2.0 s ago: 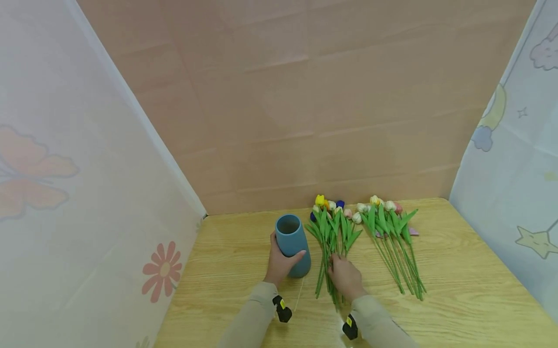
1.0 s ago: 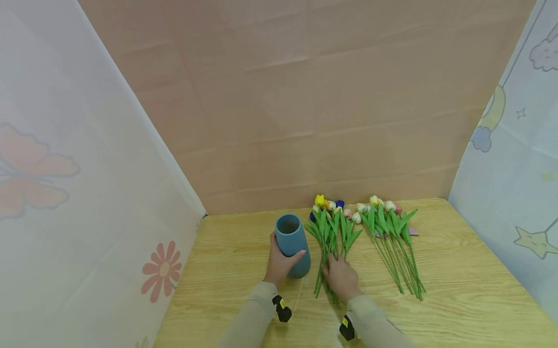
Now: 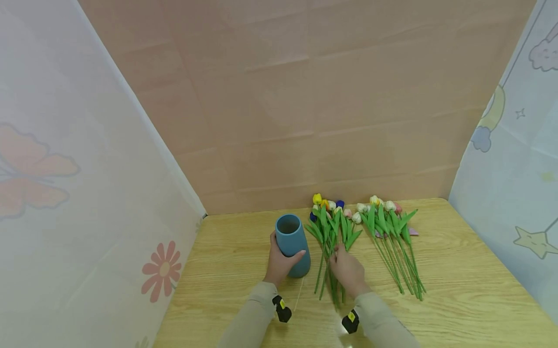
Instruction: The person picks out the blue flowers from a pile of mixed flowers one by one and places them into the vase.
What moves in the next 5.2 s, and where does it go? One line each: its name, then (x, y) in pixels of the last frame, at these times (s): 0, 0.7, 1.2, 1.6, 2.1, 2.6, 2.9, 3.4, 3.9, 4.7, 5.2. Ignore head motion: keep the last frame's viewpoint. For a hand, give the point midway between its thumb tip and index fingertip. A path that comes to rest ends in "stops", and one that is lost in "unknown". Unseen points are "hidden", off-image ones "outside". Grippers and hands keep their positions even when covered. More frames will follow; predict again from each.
yellow tulip: (330, 228) (341, 217) (371, 206) (390, 218) (395, 227) stops
right hand: (339, 255) (362, 246) (392, 241) (407, 250) (414, 263) (405, 257) (365, 254) (333, 273) (332, 278) (333, 275) (337, 269)

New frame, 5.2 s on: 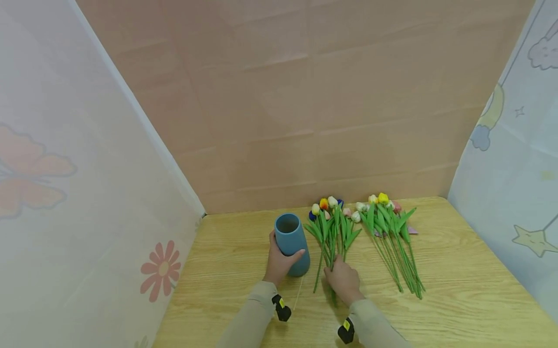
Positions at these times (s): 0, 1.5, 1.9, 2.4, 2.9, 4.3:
white tulip: (335, 231) (337, 229) (340, 231) (340, 231) (341, 231) (393, 216)
right hand: (336, 268) (335, 264) (333, 268) (344, 272) (351, 262) (406, 245)

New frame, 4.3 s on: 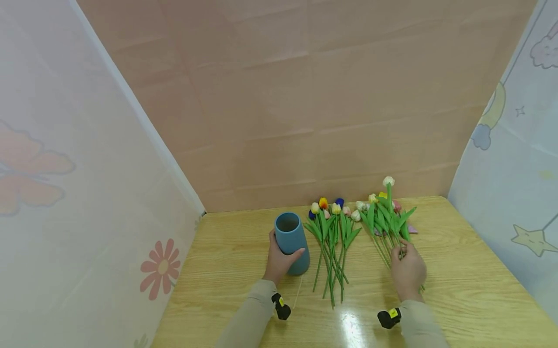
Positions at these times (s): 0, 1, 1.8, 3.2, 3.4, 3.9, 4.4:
white tulip: (393, 216) (404, 229) stops
cream tulip: (333, 238) (333, 238) (333, 238) (335, 237) (337, 237) (345, 237) (346, 223)
right hand: (406, 245) (421, 265) (376, 252) (337, 274) (343, 267) (355, 258) (363, 252)

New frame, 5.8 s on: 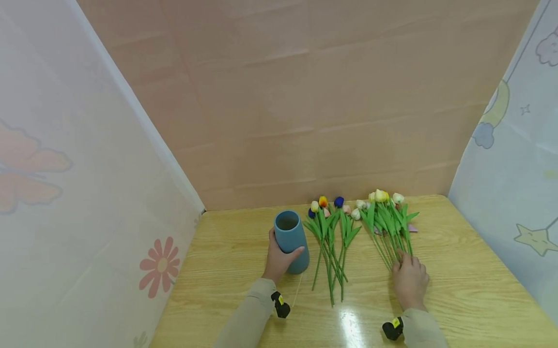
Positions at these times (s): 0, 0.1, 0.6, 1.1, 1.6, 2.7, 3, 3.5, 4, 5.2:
orange tulip: (328, 230) (328, 230) (328, 230) (328, 230) (328, 230) (331, 228) (334, 216) (372, 208) (398, 219) (398, 223)
right hand: (406, 260) (406, 261) (385, 255) (329, 262) (321, 278) (336, 246) (342, 243) (381, 240) (407, 251) (406, 260)

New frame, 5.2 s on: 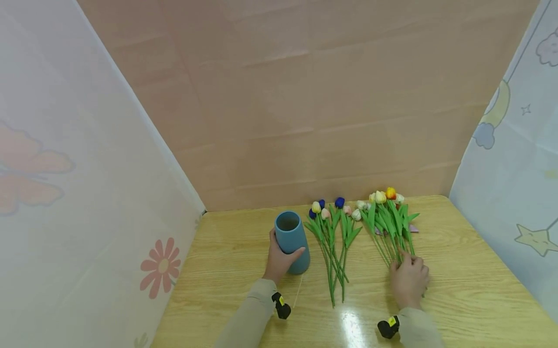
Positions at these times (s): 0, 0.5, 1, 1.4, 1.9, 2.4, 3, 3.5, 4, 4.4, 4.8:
pale pink tulip: (331, 243) (331, 243) (331, 243) (331, 243) (331, 242) (335, 242) (346, 229) (366, 219) (389, 219) (390, 223) (386, 230)
right hand: (407, 260) (360, 257) (338, 272) (337, 273) (338, 272) (341, 260) (353, 245) (377, 239) (402, 239) (405, 247) (406, 257)

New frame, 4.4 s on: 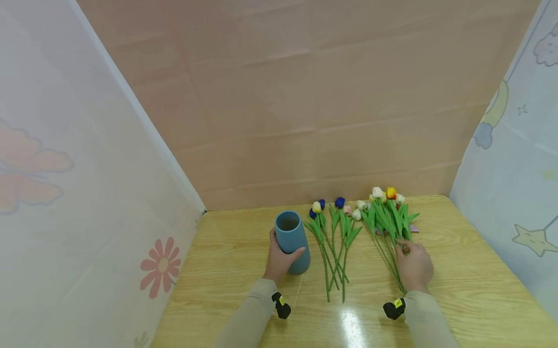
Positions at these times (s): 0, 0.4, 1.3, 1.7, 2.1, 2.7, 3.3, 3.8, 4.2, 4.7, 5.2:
pale pink tulip: (390, 223) (386, 230) (363, 244) (365, 249) stops
cream tulip: (321, 236) (321, 236) (321, 236) (321, 236) (322, 237) (327, 238) (344, 213) (366, 219) (370, 235) stops
right hand: (405, 247) (406, 257) (360, 249) (332, 267) (332, 270) (338, 257) (355, 234) (377, 240) (380, 252) stops

